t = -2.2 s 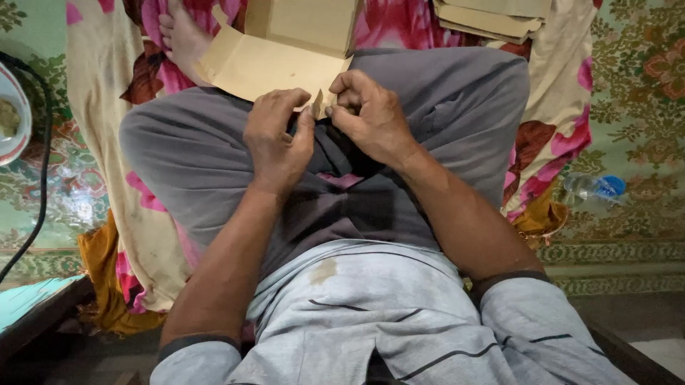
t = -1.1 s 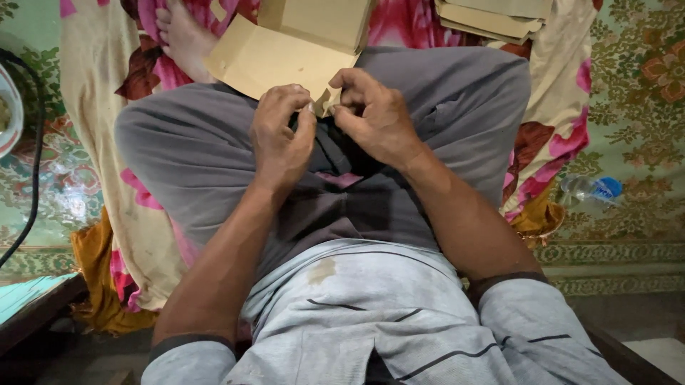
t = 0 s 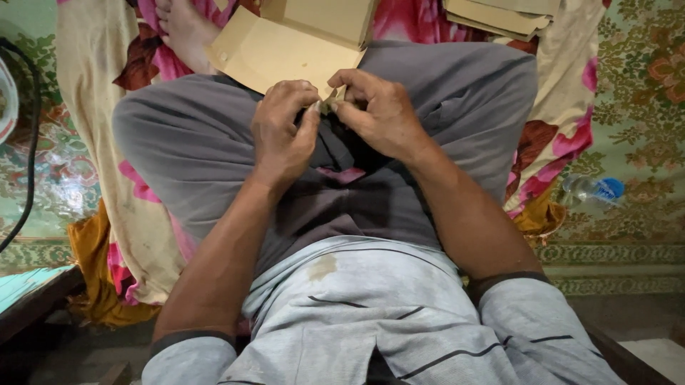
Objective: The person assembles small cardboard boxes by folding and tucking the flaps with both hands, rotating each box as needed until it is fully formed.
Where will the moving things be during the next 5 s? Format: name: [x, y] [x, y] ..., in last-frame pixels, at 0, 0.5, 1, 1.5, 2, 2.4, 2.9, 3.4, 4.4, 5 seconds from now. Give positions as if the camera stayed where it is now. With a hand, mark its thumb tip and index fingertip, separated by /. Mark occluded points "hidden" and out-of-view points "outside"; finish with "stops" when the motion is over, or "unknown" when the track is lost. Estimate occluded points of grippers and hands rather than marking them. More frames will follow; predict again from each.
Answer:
brown cardboard clamshell box: [305, 38] [303, 37] [302, 37] [312, 39] [327, 36] [363, 53] [393, 69] [386, 75] [354, 83] [338, 84]
left hand: [314, 114]/[318, 100] [318, 106]/[319, 99] [315, 102]/[316, 94] [331, 100]/[332, 87] [335, 105]/[336, 95] [349, 129]/[361, 140] [409, 170]/[419, 175] [408, 171]/[413, 183] [386, 163]/[395, 186] [370, 195]/[375, 199]
right hand: [337, 109]/[333, 87] [345, 97]/[336, 82] [348, 84]/[345, 60] [359, 78]/[356, 96] [369, 81]/[369, 78] [384, 116]/[386, 114] [451, 134]/[444, 131] [440, 148]/[438, 150] [420, 163]/[412, 162] [402, 171]/[397, 173]

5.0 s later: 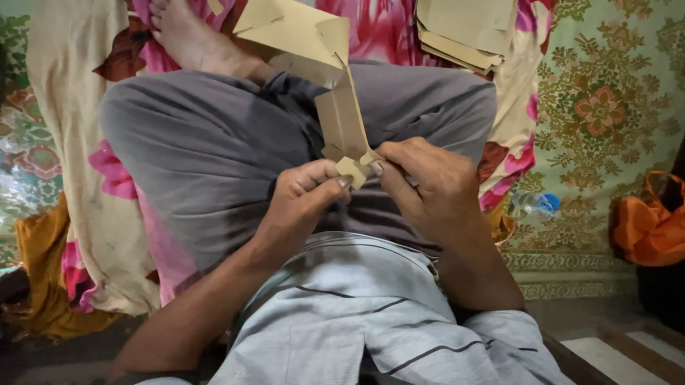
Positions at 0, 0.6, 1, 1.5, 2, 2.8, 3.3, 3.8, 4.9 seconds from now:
brown cardboard clamshell box: [320, 72] [307, 85] [301, 82] [301, 83] [300, 82] [308, 76] [315, 76] [323, 76] [311, 75]
left hand: [344, 186]/[349, 191] [342, 181]/[348, 185] [345, 184]/[352, 186] [346, 187]/[353, 189] [344, 183]/[353, 183] [354, 175]/[364, 180] [364, 176]/[372, 175] [356, 171]/[365, 177] [365, 174]/[364, 165]
right hand: [380, 160]/[375, 162] [372, 162]/[368, 161] [366, 164]/[365, 160] [364, 170]/[362, 158] [367, 168]/[364, 161] [371, 159]/[370, 147] [383, 150]/[379, 140] [384, 146]/[383, 141] [375, 146]/[369, 144]

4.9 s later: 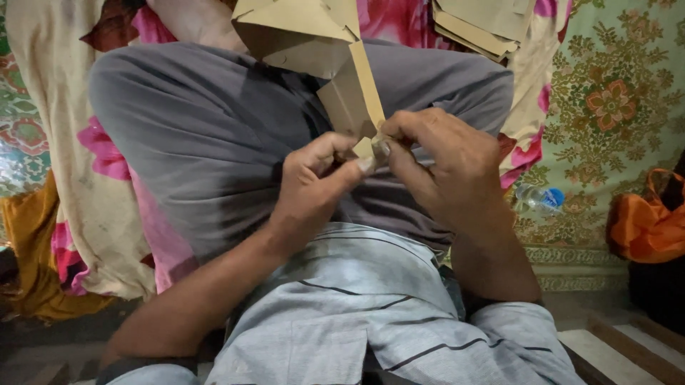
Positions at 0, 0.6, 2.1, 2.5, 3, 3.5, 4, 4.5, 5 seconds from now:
brown cardboard clamshell box: [324, 59] [335, 61] [391, 101] [393, 99] [394, 117] [389, 124] [386, 131] [384, 132] [380, 133]
left hand: [375, 166]/[374, 157] [367, 159]/[368, 150] [354, 157]/[351, 132] [360, 171]/[354, 139] [355, 168]/[356, 140] [360, 170]/[375, 156] [368, 181]/[381, 165] stops
right hand: [388, 138]/[382, 135] [398, 129]/[399, 97] [413, 139]/[417, 149] [418, 150]/[420, 156] [415, 160]/[416, 166] [404, 173]/[407, 175] [407, 181]/[405, 176] stops

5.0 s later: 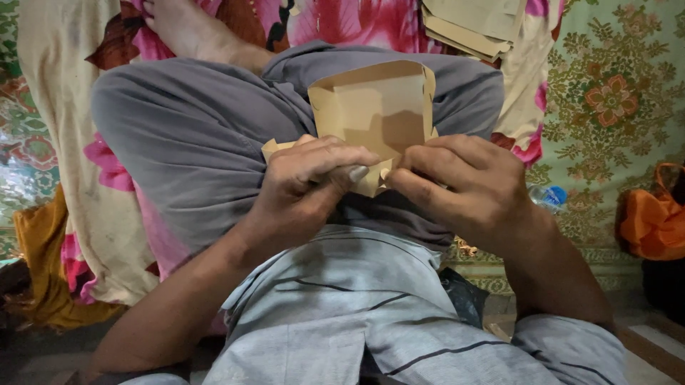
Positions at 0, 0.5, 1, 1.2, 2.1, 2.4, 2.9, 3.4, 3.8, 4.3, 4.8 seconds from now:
brown cardboard clamshell box: [370, 132] [370, 133] [366, 136] [366, 137] [366, 138] [369, 141] [369, 137] [370, 142] [371, 148] stops
left hand: [359, 182]/[374, 163] [356, 179]/[373, 165] [352, 180]/[370, 166] [353, 180]/[369, 165] [358, 191]/[374, 179] [360, 201]/[378, 182] [352, 197]/[378, 164] [363, 182]/[364, 189] [348, 203]/[358, 194] [356, 215]/[366, 203] [352, 202]/[362, 198]
right hand: [396, 179]/[397, 176] [394, 179]/[393, 173] [393, 178]/[385, 175] [394, 174]/[383, 174] [391, 185]/[397, 176] [390, 192]/[397, 180] [389, 202]/[392, 189] [389, 200]/[389, 188] [389, 207]/[389, 194] stops

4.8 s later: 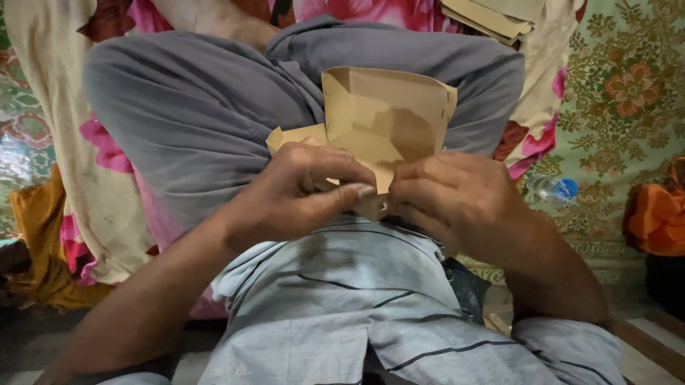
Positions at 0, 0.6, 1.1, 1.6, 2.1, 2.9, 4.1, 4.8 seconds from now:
brown cardboard clamshell box: [380, 141] [375, 147] [374, 145] [371, 145] [369, 132] [372, 134] [368, 133] [379, 90]
left hand: [360, 196]/[370, 191] [345, 212]/[357, 218] [344, 218]/[356, 226] [344, 215]/[353, 228] [357, 203]/[371, 222] [369, 223]/[370, 220] [367, 203]/[373, 193] [376, 152]/[381, 141]
right hand: [394, 205]/[398, 192] [380, 230]/[370, 215] [370, 229]/[360, 215] [372, 229]/[362, 216] [381, 205]/[374, 183] [396, 203]/[402, 186] [396, 189]/[385, 173] [390, 162]/[411, 137]

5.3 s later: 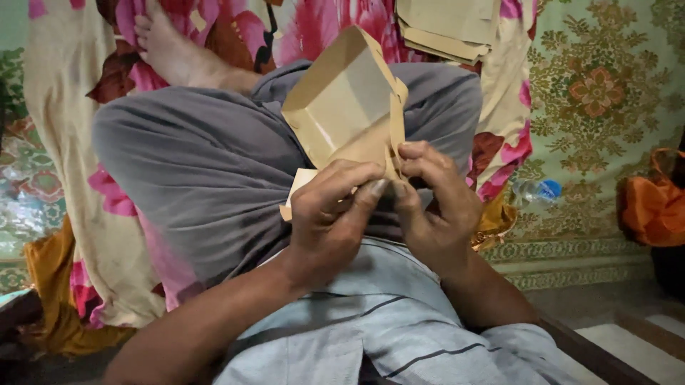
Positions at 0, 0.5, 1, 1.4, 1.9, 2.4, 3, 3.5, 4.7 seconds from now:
brown cardboard clamshell box: [348, 123] [343, 108] [338, 106] [336, 105] [335, 100] [338, 101] [332, 102] [330, 102] [338, 99]
left hand: [383, 183]/[390, 176] [396, 186]/[407, 181] [390, 164]/[398, 170] [396, 173]/[398, 175] [393, 174]/[402, 177] [401, 187]/[403, 184] [396, 186]/[402, 190] [391, 191]/[393, 196] [404, 196]/[403, 190]
right hand: [396, 177]/[401, 168] [416, 154]/[418, 157] [416, 156]/[415, 158] [409, 165]/[410, 161] [415, 165]/[415, 163] [422, 171]/[422, 168] [418, 177]/[415, 172] [409, 181]/[409, 176] [420, 174]/[419, 176]

